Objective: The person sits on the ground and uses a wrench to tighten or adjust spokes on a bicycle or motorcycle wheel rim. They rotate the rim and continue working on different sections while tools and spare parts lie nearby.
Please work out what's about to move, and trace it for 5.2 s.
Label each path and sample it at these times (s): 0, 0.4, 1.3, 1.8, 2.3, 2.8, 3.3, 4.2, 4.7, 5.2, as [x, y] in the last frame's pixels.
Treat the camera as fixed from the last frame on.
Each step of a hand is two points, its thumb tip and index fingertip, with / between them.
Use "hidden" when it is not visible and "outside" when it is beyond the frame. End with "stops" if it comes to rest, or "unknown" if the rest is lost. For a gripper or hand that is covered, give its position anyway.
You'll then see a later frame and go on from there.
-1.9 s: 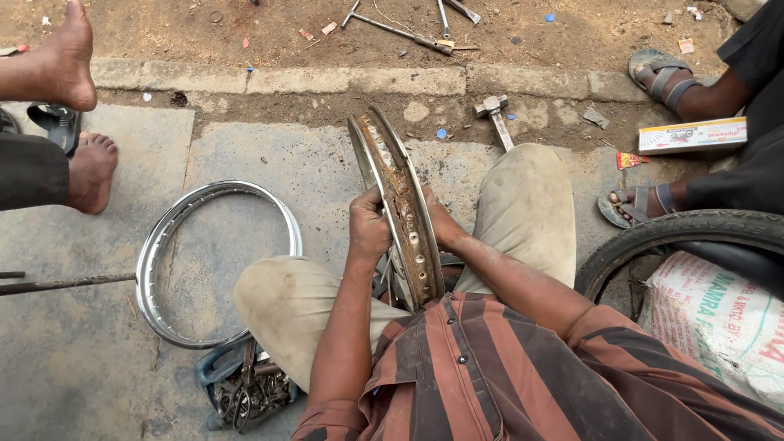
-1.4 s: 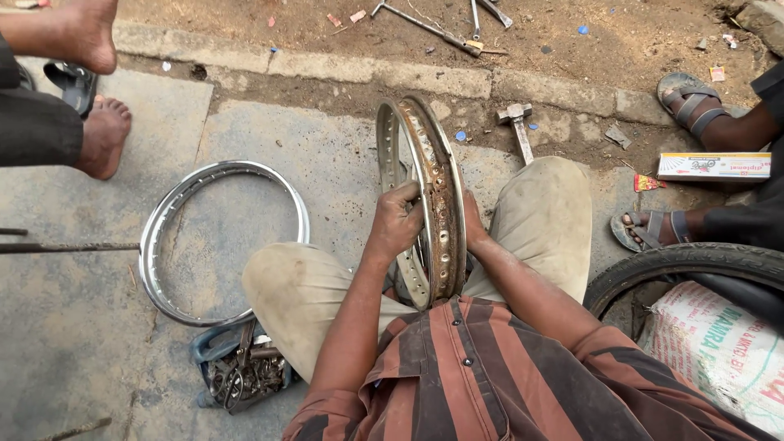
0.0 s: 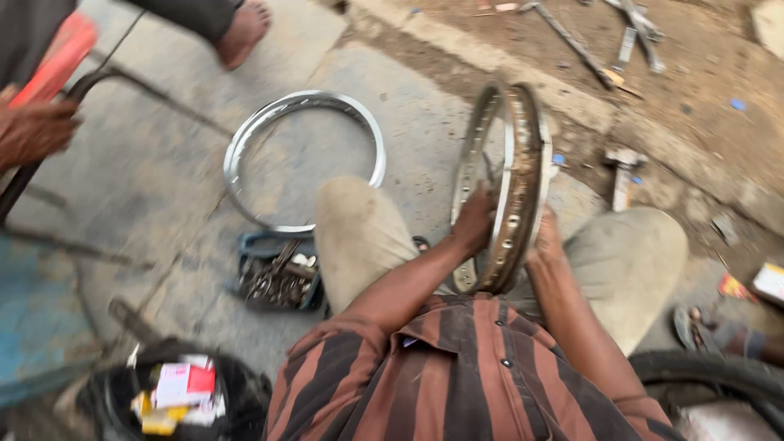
rusty wheel rim: [502, 190] [509, 171] [509, 180] [510, 190] [512, 195] [515, 196] [512, 205] [518, 201] [475, 201] [499, 196]
small flat spoke wrench: hidden [502, 161] [602, 200] [580, 229] [578, 239] [584, 238] [552, 208] [500, 160] hidden hidden
wheel hub with spokes: [481, 214] [498, 208] [499, 208] [494, 215] hidden hidden hidden hidden [499, 216] [468, 213]
left hand: [500, 202]/[505, 193] [501, 201]/[517, 166] [522, 180]/[531, 178] [524, 183]/[528, 176] [524, 188]/[529, 179] [526, 191]/[534, 181] [527, 198]/[536, 190] [524, 188]/[511, 152] [439, 171]/[430, 164] [466, 211]/[449, 220]
right hand: [529, 197]/[513, 194] [540, 156]/[527, 172] [615, 187]/[596, 185] [590, 220]/[573, 213] [585, 228]/[570, 219] [580, 231]/[570, 221] [548, 154]/[533, 162] [520, 231]/[515, 225] [500, 265]/[468, 239] [489, 254]/[464, 221]

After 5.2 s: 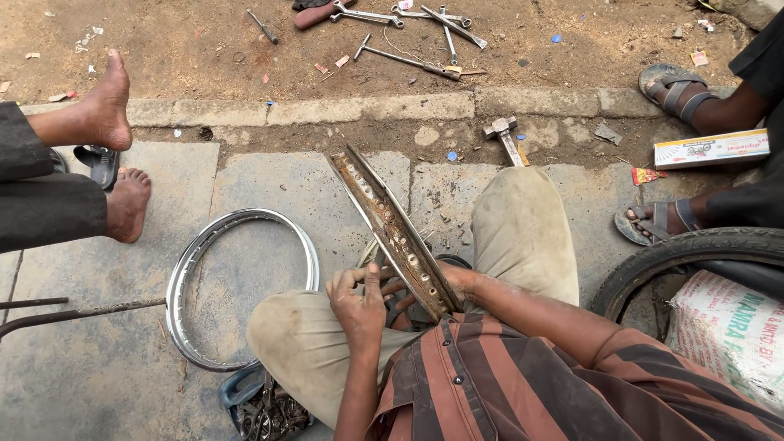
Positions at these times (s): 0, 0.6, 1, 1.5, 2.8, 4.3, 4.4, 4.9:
rusty wheel rim: [394, 234] [406, 233] [407, 234] [414, 227] [416, 221] [414, 221] [417, 221] [409, 219]
small flat spoke wrench: hidden hidden [448, 199] [387, 255] [385, 226] [458, 172] [450, 187] [411, 260]
wheel hub with spokes: [382, 263] [390, 274] [396, 281] [403, 291] [404, 281] [396, 286] [400, 287] [404, 288]
left hand: [375, 266]/[370, 281] [400, 235]/[403, 218] [418, 237]/[415, 226] [405, 228]/[428, 216] [431, 229]/[434, 215] [431, 225]/[436, 220] [435, 224]/[441, 220] [422, 218]/[437, 211]
right hand: [418, 286]/[387, 269] [434, 265]/[427, 266] [461, 173]/[459, 178] [368, 260]/[362, 272] [364, 215]/[363, 229] [451, 163]/[448, 172] [408, 174]/[403, 183] [397, 176]/[387, 179]

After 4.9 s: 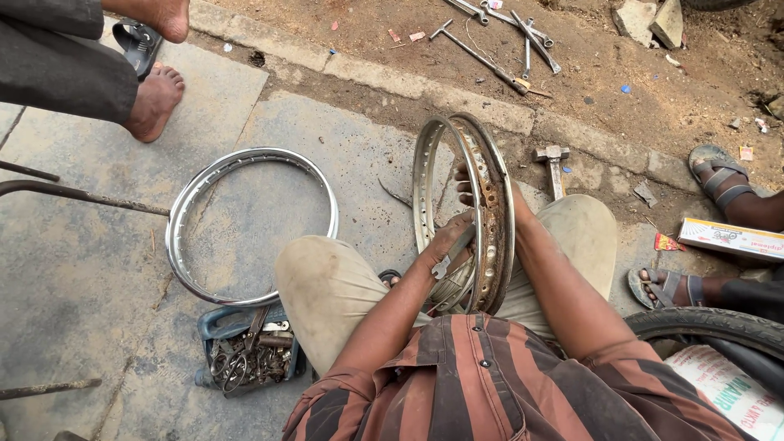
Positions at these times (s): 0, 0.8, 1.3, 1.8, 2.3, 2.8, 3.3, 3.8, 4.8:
rusty wheel rim: [464, 214] [458, 216] [453, 221] [442, 216] [426, 218] [428, 203] [441, 184] [444, 180] hidden
small flat spoke wrench: [453, 254] [495, 247] [521, 243] [544, 223] [470, 222] [485, 207] [499, 193] [543, 178] [643, 143]
wheel hub with spokes: [448, 277] [442, 297] [438, 301] [438, 301] [426, 280] [417, 264] [476, 228] [603, 176] [606, 184]
left hand: [476, 218]/[489, 217] [483, 242]/[469, 213] [468, 257]/[462, 220] [457, 220]/[440, 203] [419, 159]/[418, 157] [419, 159]/[423, 148] [425, 157]/[425, 146] [446, 159]/[422, 146] [559, 111]/[554, 93]
right hand: [476, 169]/[461, 168] [472, 262]/[471, 253] [501, 239]/[503, 239] [531, 236]/[533, 229] [447, 239]/[453, 221] [443, 234]/[433, 226] [471, 204]/[481, 201] [613, 166]/[627, 166] [609, 184]/[621, 176]

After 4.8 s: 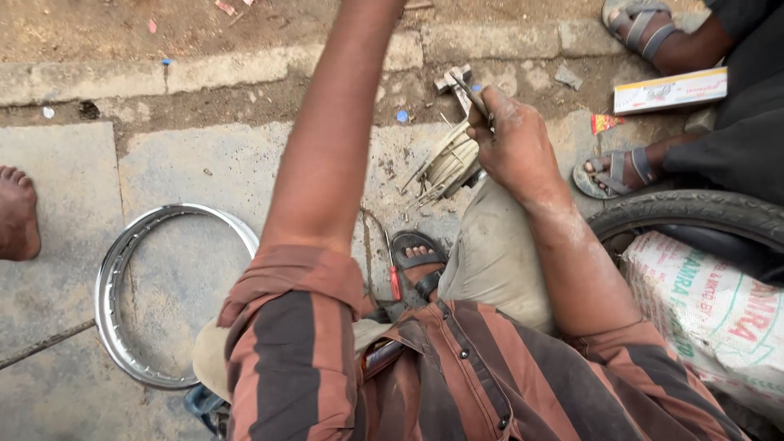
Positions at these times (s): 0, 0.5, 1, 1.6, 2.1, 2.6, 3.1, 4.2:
small flat spoke wrench: [473, 97] [413, 149] [325, 250] [337, 244] [414, 153] [401, 175] [401, 175] hidden
wheel hub with spokes: [454, 162] [419, 188] [367, 218] [334, 196] [236, 156] [297, 164] [296, 169] [278, 161]
left hand: [384, 44]/[367, 17] [340, 157]/[343, 167] [347, 172]/[374, 170] [307, 190]/[358, 158] [272, 157]/[208, 162] [293, 177]/[251, 144] [293, 169]/[252, 146] [278, 180]/[231, 155]
right hand: [476, 128]/[483, 115] [430, 148]/[433, 146] [376, 209]/[356, 205] [341, 182]/[340, 189] [419, 150]/[423, 145] [434, 97]/[436, 96] [361, 151]/[375, 150] [378, 186]/[383, 154]

